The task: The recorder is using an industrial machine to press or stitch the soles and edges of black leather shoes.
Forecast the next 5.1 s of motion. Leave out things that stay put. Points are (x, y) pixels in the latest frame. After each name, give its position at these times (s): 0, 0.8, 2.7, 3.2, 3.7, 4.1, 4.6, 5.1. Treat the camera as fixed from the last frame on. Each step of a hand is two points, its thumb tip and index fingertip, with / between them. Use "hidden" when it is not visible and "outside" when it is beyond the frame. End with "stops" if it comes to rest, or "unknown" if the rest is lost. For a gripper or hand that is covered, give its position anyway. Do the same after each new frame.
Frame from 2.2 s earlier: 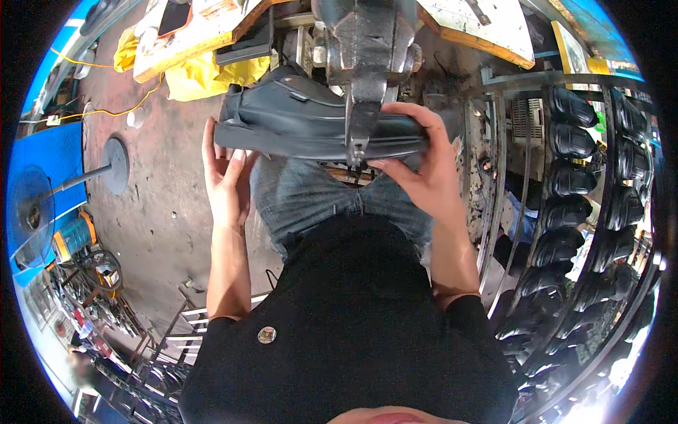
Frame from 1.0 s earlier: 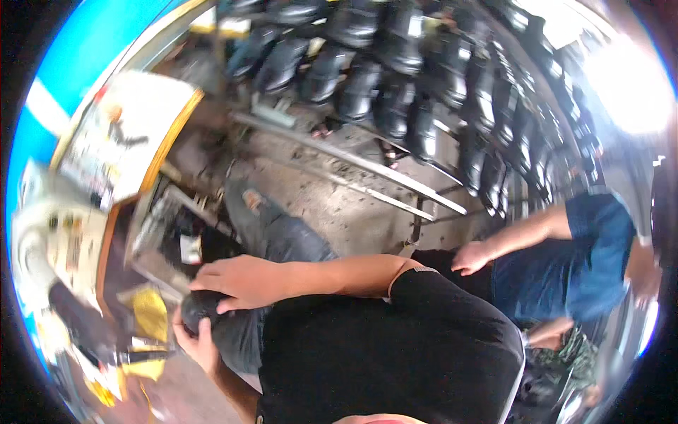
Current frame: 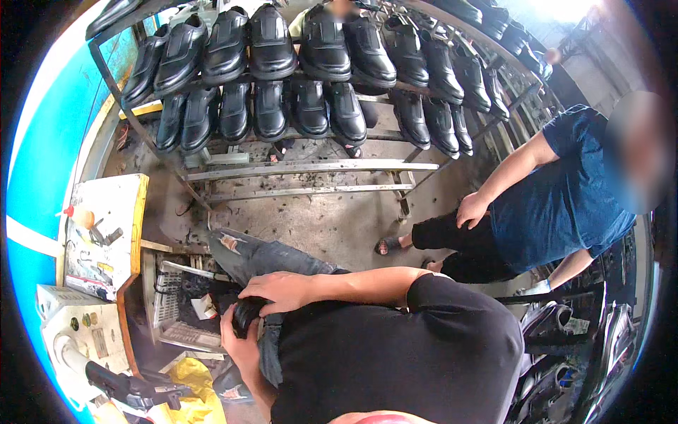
black leather shoe: (247, 315) (249, 305) (239, 324) (205, 365) (199, 367) (196, 362) (211, 339) (201, 323)
left hand: (254, 324)/(234, 309) (259, 310)/(239, 296) (245, 335)/(222, 327) (219, 370)/(188, 367) (218, 375)/(189, 371) (225, 379)/(196, 378) (217, 369)/(189, 358) (212, 372)/(185, 362)
right hand: (266, 316)/(245, 297) (268, 305)/(250, 296) (264, 321)/(236, 297) (227, 368)/(193, 352) (216, 366)/(176, 357) (219, 356)/(176, 363) (245, 309)/(203, 277) (234, 270)/(185, 246)

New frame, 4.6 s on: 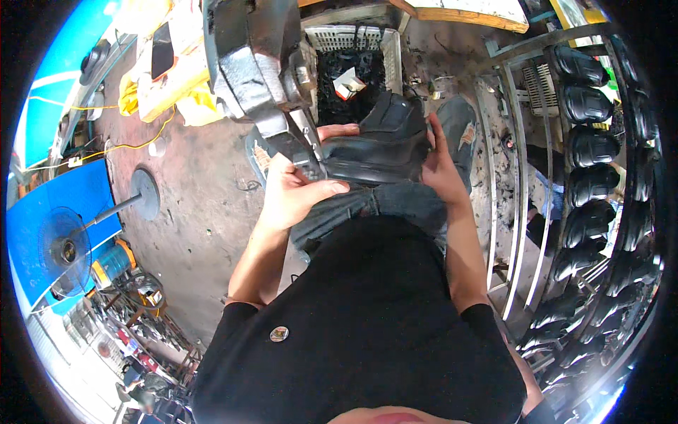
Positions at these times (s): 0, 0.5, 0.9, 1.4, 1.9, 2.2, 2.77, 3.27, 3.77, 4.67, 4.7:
black leather shoe: (371, 146) (402, 140) (416, 130) (347, 145) (296, 146) (331, 159) (349, 150) (361, 146) (358, 146) (441, 230) (452, 239)
left hand: (351, 187)/(347, 130) (346, 184)/(335, 122) (319, 165)/(305, 122) (255, 172)/(256, 134) (291, 197)/(224, 140) (324, 186)/(313, 114) (344, 202)/(307, 131) (356, 198)/(324, 119) (340, 193)/(317, 147) (346, 131)/(349, 139) (330, 117)/(331, 144)
right hand: (411, 180)/(433, 113) (464, 171)/(487, 105) (500, 180)/(532, 87) (428, 189)/(459, 96) (358, 186)/(360, 103) (348, 188)/(339, 106) (364, 190)/(375, 120) (377, 184)/(380, 131) (412, 181)/(399, 121) (464, 276)/(482, 243) (467, 285)/(486, 253)

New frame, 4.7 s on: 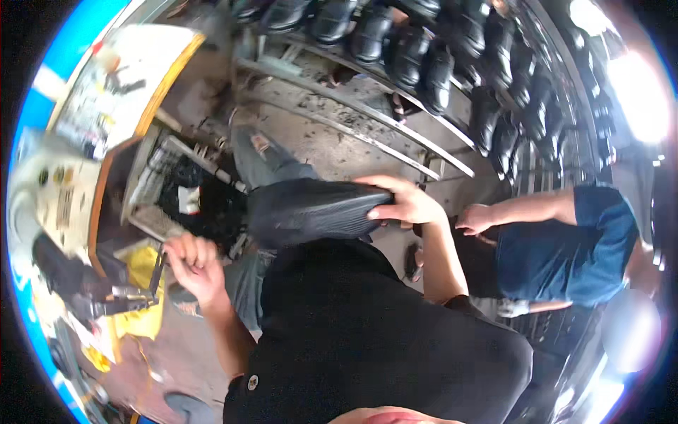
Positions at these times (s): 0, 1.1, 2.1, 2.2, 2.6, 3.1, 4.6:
black leather shoe: (316, 212) (469, 102) hidden hidden hidden hidden hidden
black leather shoe: (484, 120) (505, 126) (194, 205) (188, 205) (161, 263) (151, 292) (188, 215)
left hand: (163, 248)/(182, 258) (236, 234)/(231, 221) (206, 282)/(156, 263) (201, 286)/(157, 267) (180, 328)/(147, 308) (176, 324)/(128, 336) (206, 271)/(166, 263)
right hand: (371, 220)/(358, 184) (502, 142)/(517, 137) (288, 117)/(264, 76) (272, 118)/(257, 75) (226, 192)/(195, 143) (197, 265)/(165, 232) (264, 154)/(211, 110)

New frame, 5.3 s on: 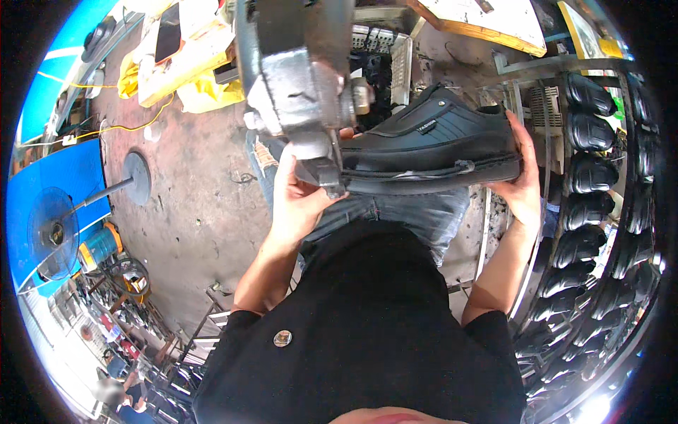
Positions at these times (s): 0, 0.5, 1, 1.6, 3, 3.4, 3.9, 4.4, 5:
black leather shoe: (424, 146) (396, 164) (322, 155) (356, 157) (414, 150) (429, 177) (490, 254) (407, 159) (393, 147)
left hand: (350, 190)/(321, 128) (289, 174)/(283, 133) (289, 200)/(223, 142) (347, 211)/(320, 133) (341, 206)/(317, 151) (371, 239)/(361, 171) (412, 243)/(427, 220) (336, 173)/(329, 148) (357, 194)/(344, 135)
right hand: (482, 187)/(510, 116) (462, 218)/(504, 125) (374, 205)/(382, 124) (367, 197)/(400, 119) (489, 214)/(502, 132) (579, 206)/(560, 138) (580, 338)/(609, 262) (408, 191)/(430, 151) (427, 189)/(405, 147)

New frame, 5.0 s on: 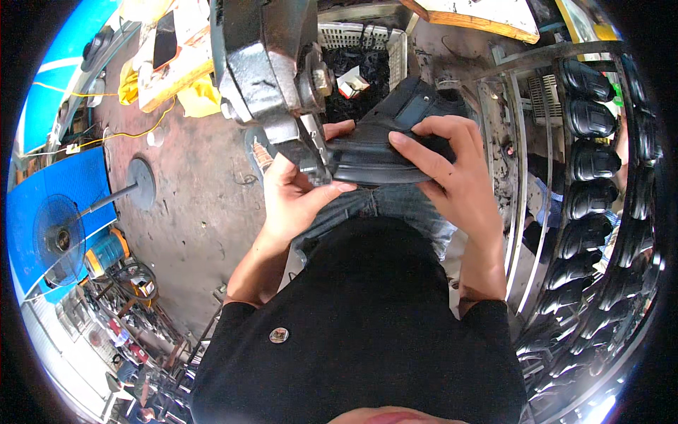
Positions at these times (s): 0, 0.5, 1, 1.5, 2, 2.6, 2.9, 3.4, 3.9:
black leather shoe: (387, 138) (387, 131) (405, 142) (539, 346) (547, 312) hidden hidden hidden hidden
black leather shoe: hidden hidden hidden hidden (537, 335) (519, 333) (437, 172) (425, 147) (331, 138)
left hand: (351, 185)/(336, 128) (347, 184)/(326, 125) (327, 147)/(332, 126) (363, 163)/(365, 147) (356, 170)/(358, 153) (407, 205)/(421, 175) (368, 191)/(349, 119) (347, 202)/(304, 146) (259, 180)/(226, 151)
right hand: (423, 178)/(397, 136) (424, 173)/(380, 133) (403, 187)/(408, 132) (514, 358)/(526, 367) (516, 339)/(533, 346) (530, 368)/(552, 357) (525, 231)/(526, 189) (527, 191)/(538, 141) (416, 180)/(441, 121)

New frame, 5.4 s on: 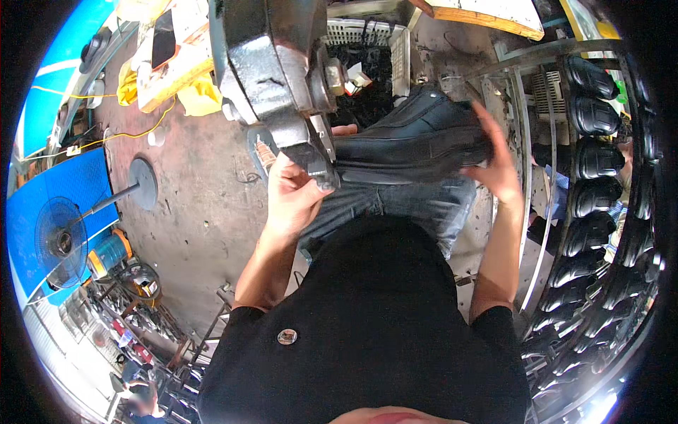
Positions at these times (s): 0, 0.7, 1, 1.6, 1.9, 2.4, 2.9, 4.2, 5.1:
black leather shoe: (408, 143) (352, 160) (294, 155) (346, 151) (371, 147) (372, 152) (381, 148) (406, 161) (359, 150)
left hand: (339, 183)/(335, 134) (252, 181)/(261, 161) (251, 203)/(184, 166) (346, 202)/(311, 122) (357, 203)/(317, 129) (358, 202)/(320, 135) (360, 196)/(330, 139) (387, 220)/(379, 118) (344, 202)/(312, 118)
right hand: (460, 174)/(476, 107) (442, 205)/(471, 97) (368, 201)/(381, 107) (367, 196)/(392, 99) (403, 188)/(411, 140) (404, 192)/(406, 149) (428, 191)/(432, 142) (423, 211)/(446, 170) (398, 191)/(396, 139)

